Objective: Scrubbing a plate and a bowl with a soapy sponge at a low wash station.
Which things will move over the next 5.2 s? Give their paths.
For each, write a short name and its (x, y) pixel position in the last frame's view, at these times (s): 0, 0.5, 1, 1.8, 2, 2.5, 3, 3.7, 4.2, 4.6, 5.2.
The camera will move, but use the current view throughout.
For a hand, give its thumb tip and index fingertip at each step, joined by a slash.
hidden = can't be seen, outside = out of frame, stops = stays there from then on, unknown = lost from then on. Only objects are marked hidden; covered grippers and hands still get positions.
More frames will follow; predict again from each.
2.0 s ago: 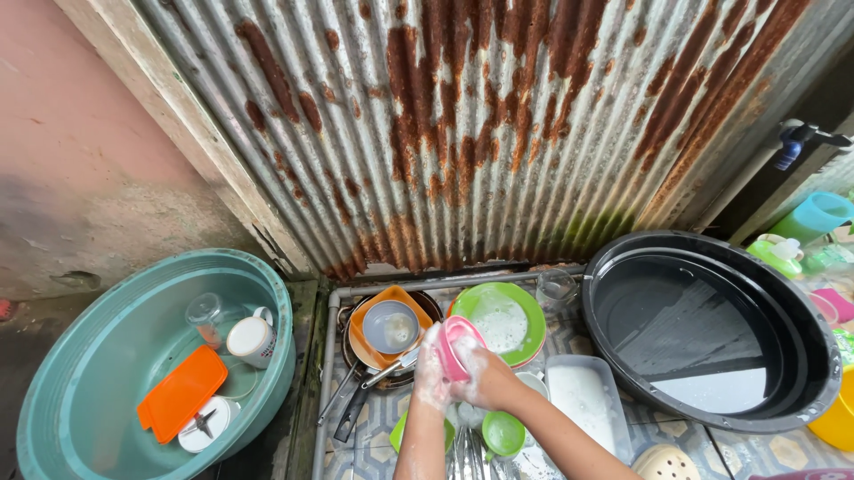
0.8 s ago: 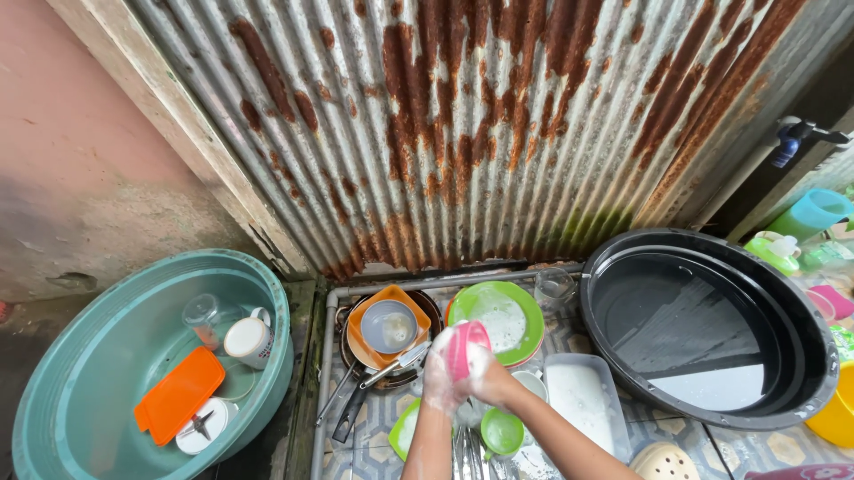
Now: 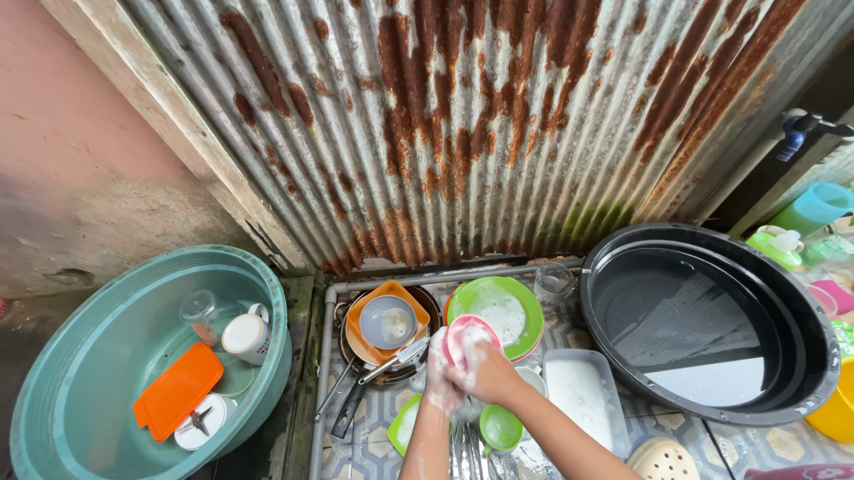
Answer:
pink plastic bowl: (471, 343) (474, 342) (468, 341) (479, 344) (465, 341) (470, 348) (472, 346) (455, 336) (463, 337) (463, 333) (475, 334)
soapy sponge: (472, 341) (474, 345) hidden hidden hidden (475, 349) (489, 320) (464, 323) (487, 317) (477, 317) (508, 326)
left hand: (445, 331)/(470, 327) (446, 334)/(466, 324) (447, 326)/(474, 320) (449, 329)/(469, 320) (447, 330)/(463, 319) (447, 327)/(470, 327) (436, 324)/(446, 335) (428, 330)/(440, 339) (426, 326)/(440, 333) (432, 324)/(445, 328) (424, 324)/(438, 324)
right hand: (450, 373)/(463, 356) (448, 364)/(462, 367) (455, 367)/(452, 363) (457, 345)/(459, 345) (449, 363)/(460, 361) (463, 382)/(452, 357) (475, 324)/(473, 309) (449, 330)/(444, 321) (467, 326)/(459, 303) (460, 324)/(453, 309) (492, 300)/(478, 297)

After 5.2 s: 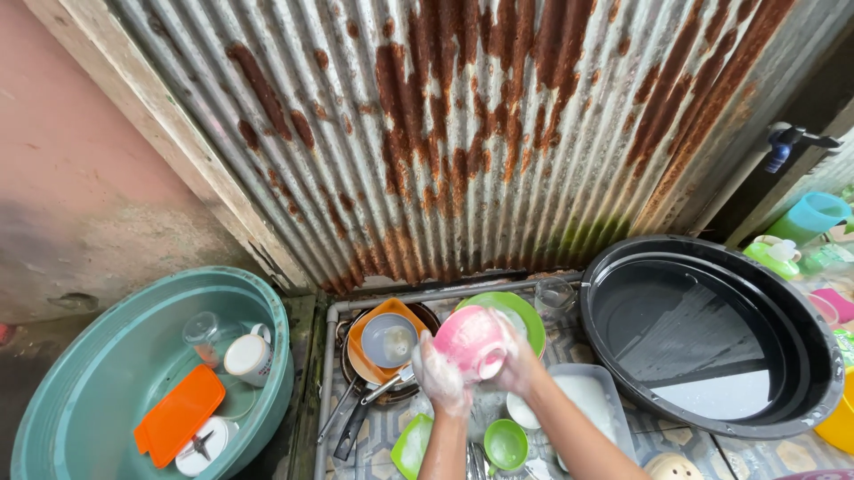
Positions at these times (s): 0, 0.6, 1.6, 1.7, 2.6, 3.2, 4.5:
pink plastic bowl: (471, 343) (453, 351) (462, 358) stops
soapy sponge: (504, 335) (456, 343) (494, 339) (503, 369) (469, 360) (468, 352) (475, 355)
left hand: (421, 334)/(435, 334) (434, 334)/(442, 336) (427, 334)/(441, 328) (426, 336)/(443, 330) (443, 341)/(462, 332) (440, 343)/(461, 334) (448, 342)/(463, 331)
right hand: (487, 308)/(474, 306) (438, 348)/(441, 339) (461, 333)/(453, 330) (473, 338)/(459, 345) (448, 394)/(446, 360) (452, 395)/(456, 364) (452, 387)/(446, 368)

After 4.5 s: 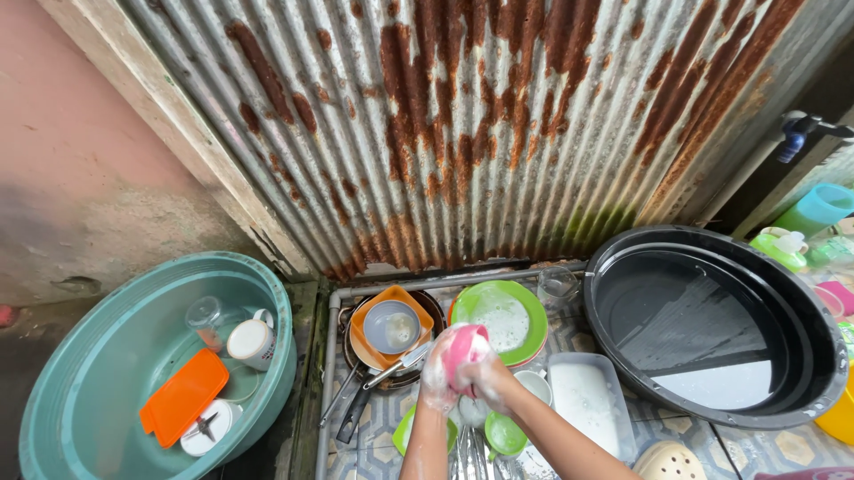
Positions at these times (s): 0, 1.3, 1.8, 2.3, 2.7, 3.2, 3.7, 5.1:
pink plastic bowl: (467, 353) (463, 350) (465, 341) (466, 352) (469, 346) (464, 344) (452, 340) (451, 346)
soapy sponge: (476, 349) (478, 344) (480, 344) (497, 318) (493, 309) (483, 315) (466, 325) (453, 335)
left hand: (450, 335)/(465, 325) (447, 332)/(465, 322) (441, 336)/(455, 321) (431, 329)/(442, 330) (428, 332)/(444, 344) (422, 335)/(441, 345) (420, 333)/(437, 341) (427, 333)/(443, 340)
right hand: (453, 381)/(447, 361) (451, 379)/(457, 351) (450, 374)/(455, 334) (480, 329)/(481, 311) (464, 323)/(467, 313) (461, 323)/(455, 307) (454, 333)/(449, 316) (438, 352)/(432, 332)

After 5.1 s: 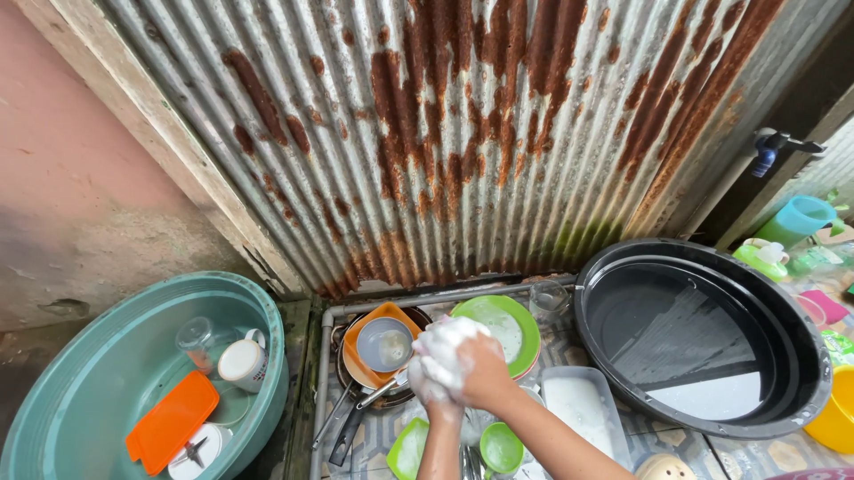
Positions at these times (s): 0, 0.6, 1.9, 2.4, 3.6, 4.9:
pink plastic bowl: (443, 357) (456, 355) (475, 373) (447, 360) (446, 363) (463, 360)
soapy sponge: (444, 347) (477, 323) (458, 334) (450, 355) (456, 346) (464, 359)
left hand: (419, 346)/(436, 352) (417, 344)/(432, 352) (437, 348)/(449, 340) (418, 348)/(438, 333) (418, 347)/(442, 333) (432, 344)/(457, 332)
right hand: (430, 364)/(424, 344) (460, 333)/(450, 313) (444, 344)/(442, 333) (436, 378)/(429, 349) (438, 366)/(437, 354) (450, 387)/(443, 364)

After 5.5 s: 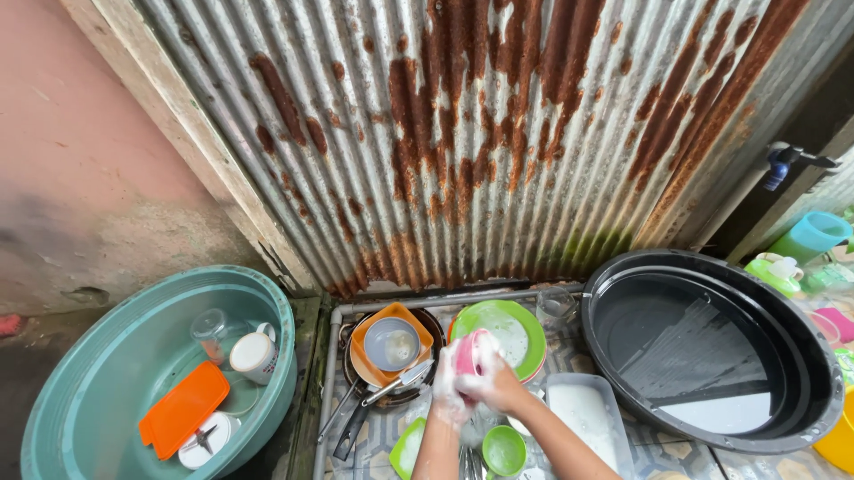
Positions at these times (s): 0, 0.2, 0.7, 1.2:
soapy sponge: (486, 353) (483, 368) (472, 369) (473, 372)
right hand: (462, 381)/(461, 357) (464, 402)/(450, 358) (460, 402)/(447, 369) (457, 412)/(449, 370)

